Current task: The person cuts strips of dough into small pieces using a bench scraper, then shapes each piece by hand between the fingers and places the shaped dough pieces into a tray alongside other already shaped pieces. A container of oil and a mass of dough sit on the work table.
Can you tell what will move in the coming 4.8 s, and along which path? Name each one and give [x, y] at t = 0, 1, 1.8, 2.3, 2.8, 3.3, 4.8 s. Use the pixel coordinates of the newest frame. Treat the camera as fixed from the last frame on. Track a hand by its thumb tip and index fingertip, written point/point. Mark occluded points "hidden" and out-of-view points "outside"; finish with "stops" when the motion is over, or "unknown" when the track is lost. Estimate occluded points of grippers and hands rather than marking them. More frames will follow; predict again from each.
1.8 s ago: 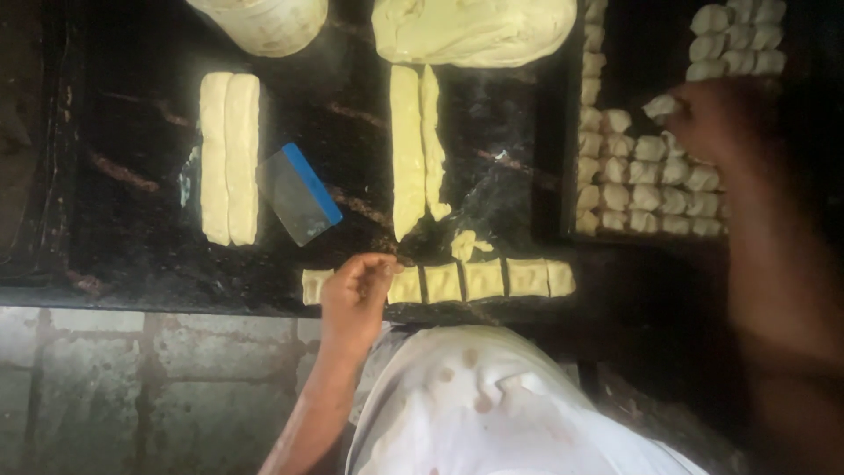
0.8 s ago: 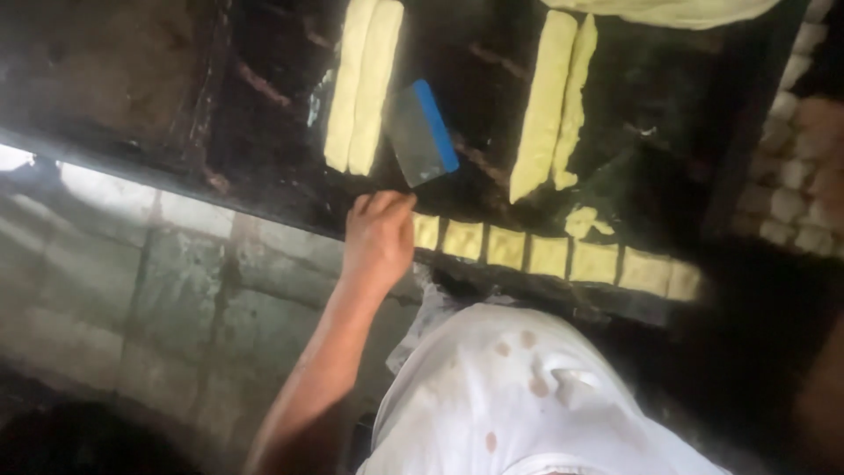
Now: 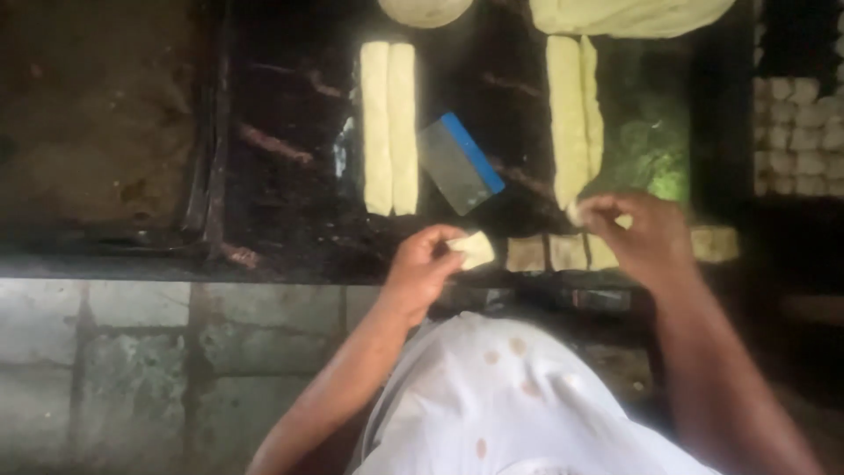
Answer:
small dough piece: [471, 249] [500, 248] [545, 242] [581, 250] [672, 158] [735, 95] hidden
left hand: [463, 262]/[465, 237] [489, 238]/[494, 225] [545, 245]/[554, 235] [559, 254]/[564, 221] [524, 234]/[526, 219] [496, 252]/[500, 235] [497, 279]/[493, 224]
right hand: [581, 213]/[580, 204] [526, 263]/[521, 253] [548, 277]/[558, 252] [590, 256]/[583, 232] unknown

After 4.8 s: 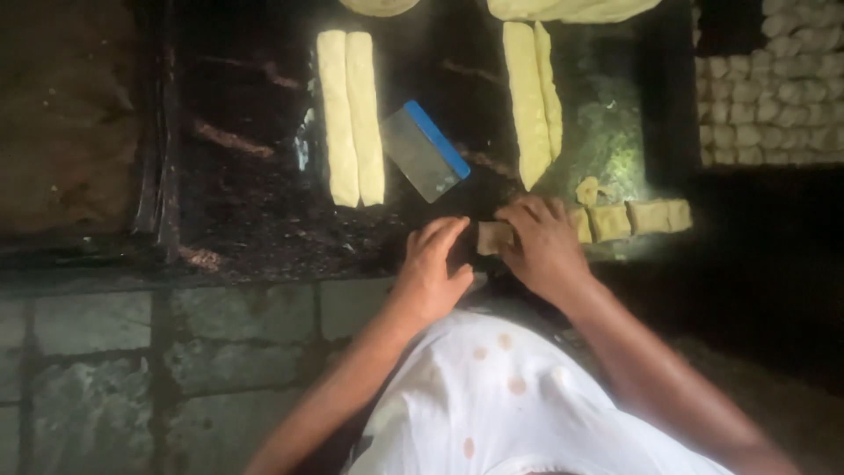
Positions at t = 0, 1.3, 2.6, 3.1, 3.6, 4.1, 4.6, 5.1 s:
small dough piece: [494, 237] [506, 237] [565, 200] [707, 104] [672, 76] [664, 76] [734, 60] [734, 60]
small dough piece: [546, 228] [546, 228] [546, 228] [546, 228] [546, 228] [546, 228] [551, 237] [463, 228]
left hand: [468, 272]/[460, 217] [489, 225]/[494, 224] [531, 222]/[535, 214] [526, 230]/[515, 184] [478, 239]/[474, 218] [473, 240]/[469, 220] [513, 257]/[511, 237] [452, 245]/[445, 219]
right hand: [505, 245]/[501, 221] [507, 260]/[509, 236] [555, 238]/[558, 226] [660, 164]/[649, 151] [672, 77]/[676, 67] [659, 68]/[661, 70] [625, 161]/[612, 151] [572, 207]/[582, 196]

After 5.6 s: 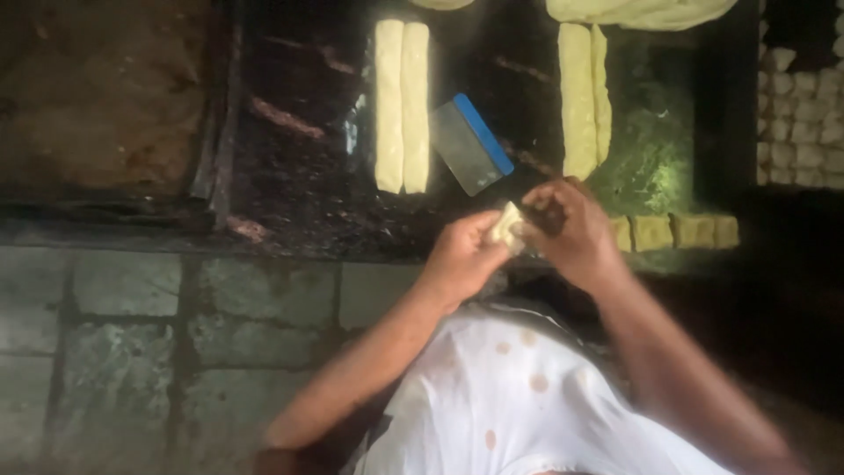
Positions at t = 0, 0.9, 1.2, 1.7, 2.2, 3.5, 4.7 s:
small dough piece: [506, 227] [515, 221] [533, 236] [507, 225] [537, 216] [553, 201] [690, 84]
left hand: [511, 243]/[518, 226] [522, 234]/[513, 228] [514, 245]/[493, 249] [496, 244]/[480, 221] [540, 248]/[540, 234] [474, 216]/[474, 197] [455, 231]/[455, 222]
right hand: [520, 226]/[528, 205] [529, 217]/[524, 195] [571, 234]/[575, 228] [521, 226]/[517, 215] [540, 216]/[546, 202] [541, 215]/[539, 187] [694, 79]/[694, 68]

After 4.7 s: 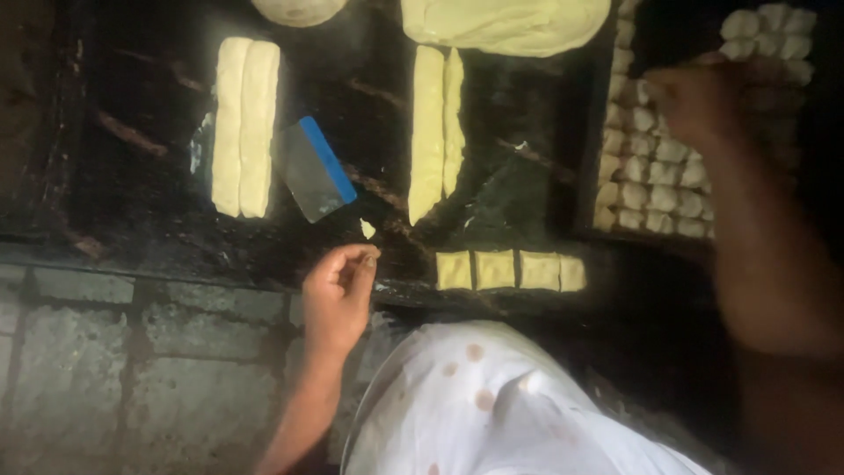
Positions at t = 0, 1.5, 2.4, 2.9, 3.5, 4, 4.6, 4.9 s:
small dough piece: [454, 270] [454, 270] [329, 257] [295, 251] [355, 255] [368, 269] [414, 270] [428, 261]
left hand: [374, 259]/[376, 249] [362, 259]/[362, 246] [383, 265]/[387, 245] [351, 256]/[348, 229] [404, 274]/[405, 240] [404, 255]/[426, 246] [436, 281]/[425, 263] [447, 271]/[464, 250]
right hand: [657, 84]/[659, 71] [721, 71]/[732, 50] [425, 248]/[422, 231] [533, 177]/[532, 167] [412, 240]/[424, 223] [424, 283]/[417, 266] [459, 262]/[463, 246] [458, 299]/[463, 267]

